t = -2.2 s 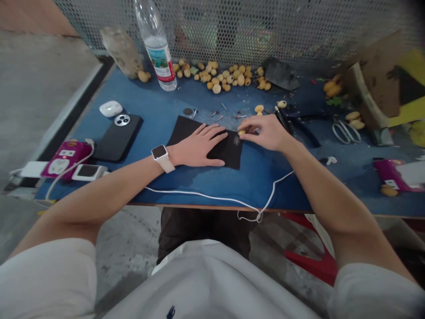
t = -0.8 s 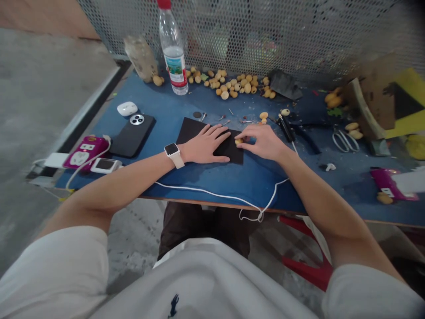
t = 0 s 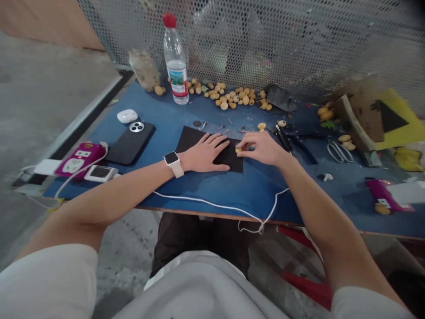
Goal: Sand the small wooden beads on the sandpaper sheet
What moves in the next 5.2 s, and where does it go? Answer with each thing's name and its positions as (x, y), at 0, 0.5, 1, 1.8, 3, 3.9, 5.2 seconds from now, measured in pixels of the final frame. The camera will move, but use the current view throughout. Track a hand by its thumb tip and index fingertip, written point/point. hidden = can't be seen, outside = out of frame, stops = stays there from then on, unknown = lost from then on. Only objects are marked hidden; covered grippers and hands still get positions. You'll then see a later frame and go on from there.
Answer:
small wooden bead: (238, 151) (236, 142) (237, 149) (234, 145) (235, 138) (234, 136) (232, 143)
right hand: (233, 153)/(237, 150) (230, 148)/(233, 146) (230, 150)/(231, 145) (231, 146)/(231, 143) (230, 142)/(232, 142) (229, 141)/(227, 140) (228, 143)/(226, 141)

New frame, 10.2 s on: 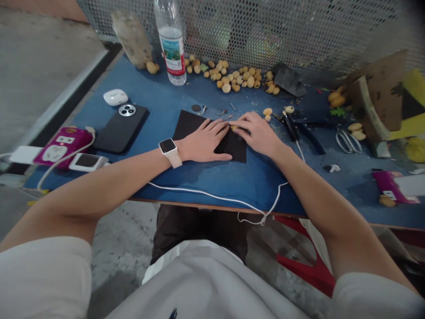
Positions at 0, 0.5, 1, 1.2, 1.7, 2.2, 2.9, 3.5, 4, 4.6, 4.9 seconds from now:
right hand: (233, 129)/(224, 124) (233, 130)/(225, 129) (232, 130)/(226, 127) (233, 128)/(227, 125) (232, 131)/(229, 129) (233, 128)/(227, 125) (231, 131)/(229, 128) (234, 135)/(234, 132) (234, 132)/(236, 130) (233, 134)/(237, 132) (234, 136)/(239, 133)

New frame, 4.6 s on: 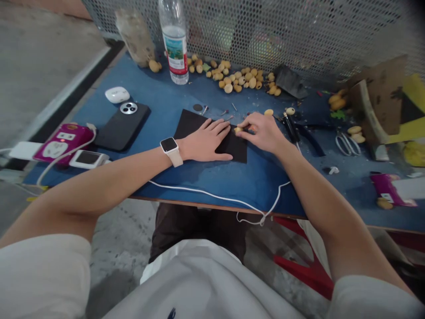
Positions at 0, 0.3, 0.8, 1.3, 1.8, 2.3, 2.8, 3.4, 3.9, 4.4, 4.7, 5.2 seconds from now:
small wooden bead: (238, 130) (238, 133) (237, 139) (238, 130) (239, 138) (240, 141) (237, 132) (236, 130) (234, 136) (235, 132) (235, 136) (236, 130)
right hand: (234, 135)/(238, 133) (235, 137)/(239, 134) (234, 140)/(238, 137) (235, 137)/(236, 135) (235, 141)/(239, 138) (236, 142)/(240, 139) (233, 138)/(236, 135) (234, 135)/(232, 133) (233, 137)/(226, 136) (234, 135)/(225, 135) (233, 138)/(225, 135) (234, 136)/(228, 133)

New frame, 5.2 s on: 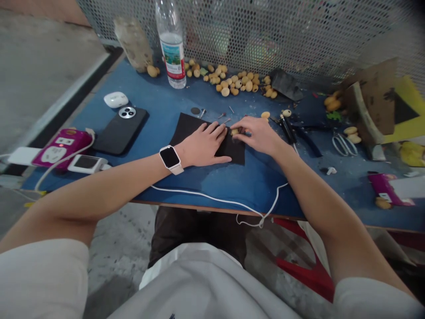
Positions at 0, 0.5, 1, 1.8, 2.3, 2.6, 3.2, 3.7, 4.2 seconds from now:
small wooden bead: (234, 132) (235, 133) (236, 139) (243, 137) (242, 132) (246, 124) (236, 129) (237, 125) (235, 128)
black sandpaper sheet: (209, 139) (209, 139) (209, 139) (209, 139) (209, 139) (207, 144) (200, 151) (212, 171) (214, 175)
left hand: (231, 158)/(226, 129) (231, 158)/(226, 130) (231, 158)/(227, 130) (230, 157)/(226, 130) (230, 158)/(227, 131) (228, 153)/(222, 125) (212, 135)/(212, 129) (226, 136)/(227, 132) (225, 137)/(230, 135)
right hand: (232, 138)/(227, 135) (232, 137)/(230, 135) (231, 140)/(231, 138) (241, 140)/(237, 137) (238, 137)/(235, 134) (243, 128)/(238, 123) (229, 133)/(231, 121) (232, 129)/(234, 119) (228, 132)/(230, 127)

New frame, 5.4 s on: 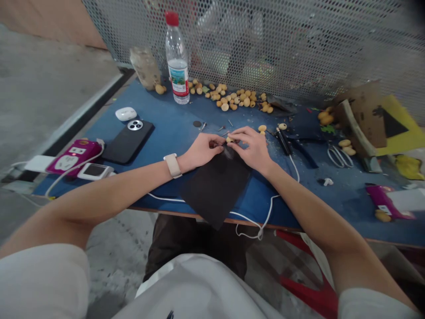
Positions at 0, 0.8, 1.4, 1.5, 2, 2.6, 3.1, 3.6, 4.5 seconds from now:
left hand: (224, 149)/(228, 148) (222, 148)/(229, 143) (222, 147)/(229, 143) (222, 147)/(229, 143) (222, 147)/(229, 142) (223, 147)/(230, 143) (222, 147)/(229, 142) (222, 147)/(229, 142) (216, 143)/(222, 140)
right hand: (226, 143)/(224, 140) (225, 144)/(226, 140) (226, 142)/(226, 140) (226, 142)/(227, 140) (225, 141)/(228, 139) (226, 142)/(227, 139) (226, 143)/(228, 139) (226, 142)/(229, 139) (231, 146)/(238, 125)

